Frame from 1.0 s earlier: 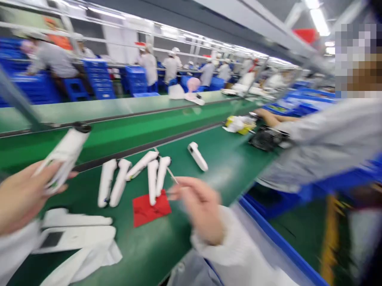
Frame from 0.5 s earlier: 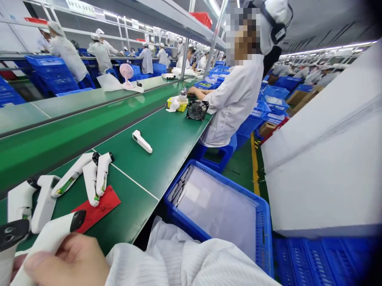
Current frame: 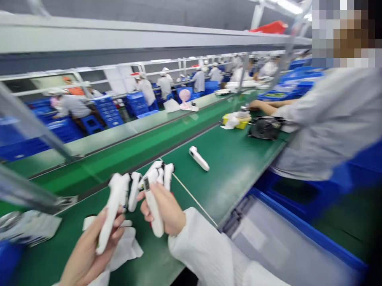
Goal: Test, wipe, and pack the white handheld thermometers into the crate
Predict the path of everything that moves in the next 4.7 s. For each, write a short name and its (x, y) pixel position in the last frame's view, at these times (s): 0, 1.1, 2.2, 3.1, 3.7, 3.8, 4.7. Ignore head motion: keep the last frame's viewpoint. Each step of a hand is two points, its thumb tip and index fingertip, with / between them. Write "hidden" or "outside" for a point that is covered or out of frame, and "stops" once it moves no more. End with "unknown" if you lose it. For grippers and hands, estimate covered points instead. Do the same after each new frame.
white handheld thermometer: (110, 213) (106, 204) (110, 213) stops
white handheld thermometer: (153, 207) (124, 194) (130, 200) (133, 199) (130, 200) (129, 201) (127, 204)
left hand: (112, 209)/(118, 203) (110, 209)/(114, 201) (105, 199)/(122, 196) (108, 200)/(121, 196) (104, 200)/(117, 196) (104, 200)/(115, 193) (102, 200)/(114, 200)
right hand: (148, 182)/(144, 190) (122, 204)/(112, 196) (136, 178)/(119, 192) (138, 177)/(124, 193) (133, 183)/(119, 196) (130, 184)/(121, 189) (126, 191)/(118, 197)

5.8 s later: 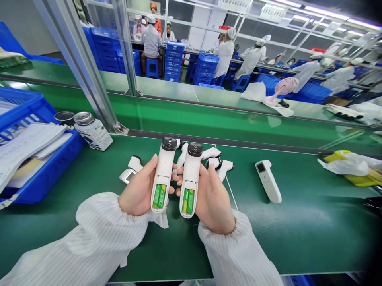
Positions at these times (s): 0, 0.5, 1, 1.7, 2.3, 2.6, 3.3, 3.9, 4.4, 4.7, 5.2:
white handheld thermometer: (163, 175) (160, 180) (159, 182) (162, 171) (161, 184) (161, 182) (160, 186) (159, 189) (155, 188) (153, 190) (162, 188)
white handheld thermometer: (190, 180) (186, 181) (184, 184) (188, 174) (196, 195) (197, 196) (197, 191) (197, 191) (199, 190) (200, 190) (197, 193)
left hand: (158, 155)/(178, 165) (162, 155)/(173, 171) (163, 156)/(173, 178) (163, 159)/(173, 161) (169, 164)/(176, 175) (176, 170)/(173, 158) (159, 152)/(176, 162) (163, 156)/(176, 166) (174, 168)/(171, 174) (158, 154)/(177, 160) (177, 168)/(170, 160)
right hand: (210, 160)/(183, 161) (187, 178)/(200, 148) (183, 183)/(201, 148) (194, 162)/(185, 160) (203, 167)/(185, 173) (202, 167)/(183, 175) (204, 164)/(183, 172) (208, 163)/(186, 172) (214, 162)/(193, 170) (215, 162)/(194, 168) (204, 163)/(184, 174)

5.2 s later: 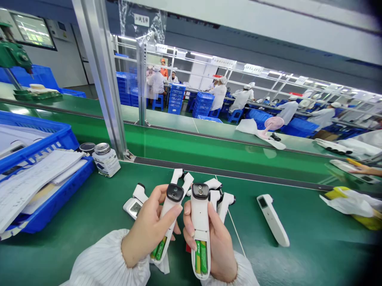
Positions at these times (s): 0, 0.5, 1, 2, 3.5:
white handheld thermometer: (167, 223) (168, 222) (169, 219) (154, 197) outside
white handheld thermometer: (201, 230) (198, 224) (199, 221) (212, 233) outside
left hand: (181, 203)/(175, 192) (158, 182)/(173, 183) (159, 183)/(174, 183) (147, 177)/(151, 168) (201, 285)/(203, 245)
right hand: (205, 199)/(188, 209) (208, 194)/(192, 201) (213, 195)/(193, 201) (223, 223)/(232, 200) outside/(212, 278)

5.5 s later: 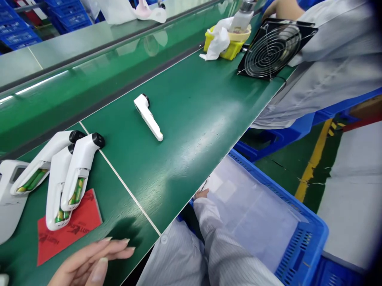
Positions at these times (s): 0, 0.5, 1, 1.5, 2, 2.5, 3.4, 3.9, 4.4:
white handheld thermometer: (58, 187) (58, 187) (58, 187) (57, 178) (80, 169) hidden hidden outside outside
white handheld thermometer: (80, 171) (80, 171) (80, 171) (74, 159) (90, 154) outside hidden hidden hidden
right hand: (197, 186)/(201, 186) (193, 192)/(197, 191) (195, 173)/(212, 140) (53, 194)/(74, 174) (75, 173)/(90, 172) unknown

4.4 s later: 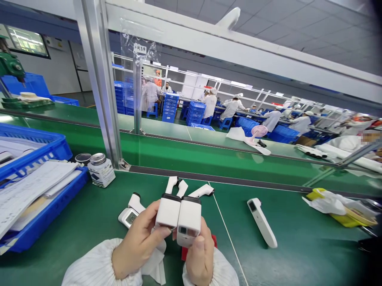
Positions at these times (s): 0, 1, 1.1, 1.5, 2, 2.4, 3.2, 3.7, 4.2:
white handheld thermometer: (189, 222) (192, 222) (191, 218) (189, 219) (185, 215) stops
white handheld thermometer: (167, 215) (164, 212) (158, 210) (162, 210) (158, 216) (159, 214) (163, 213) stops
left hand: (169, 222)/(176, 206) (167, 215)/(174, 213) (163, 205)/(169, 210) (165, 210)/(170, 212) (157, 193)/(170, 210) (160, 193)/(172, 204) (172, 211)/(175, 198) (156, 190)/(175, 203) (155, 190)/(175, 202)
right hand: (196, 236)/(181, 213) (204, 228)/(182, 215) (205, 215)/(183, 208) (201, 222)/(179, 220) (196, 199)/(177, 211) (191, 199)/(179, 207) (192, 200)/(179, 206) (192, 201)/(178, 210) (195, 200)/(177, 205)

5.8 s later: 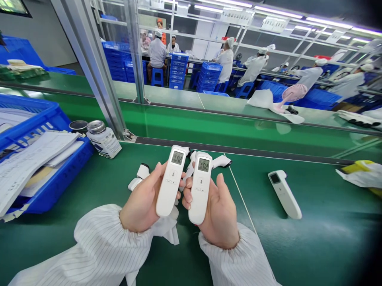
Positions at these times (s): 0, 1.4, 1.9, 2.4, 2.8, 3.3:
left hand: (163, 161)/(184, 172) (164, 165)/(177, 171) (171, 169)/(178, 174) (167, 164)/(187, 166) (167, 167)/(185, 167) (164, 163)/(178, 176)
right hand: (217, 172)/(195, 176) (197, 177)/(186, 170) (201, 176)/(187, 170) (213, 172)/(195, 166) (218, 172)/(194, 169) (195, 188)/(204, 160)

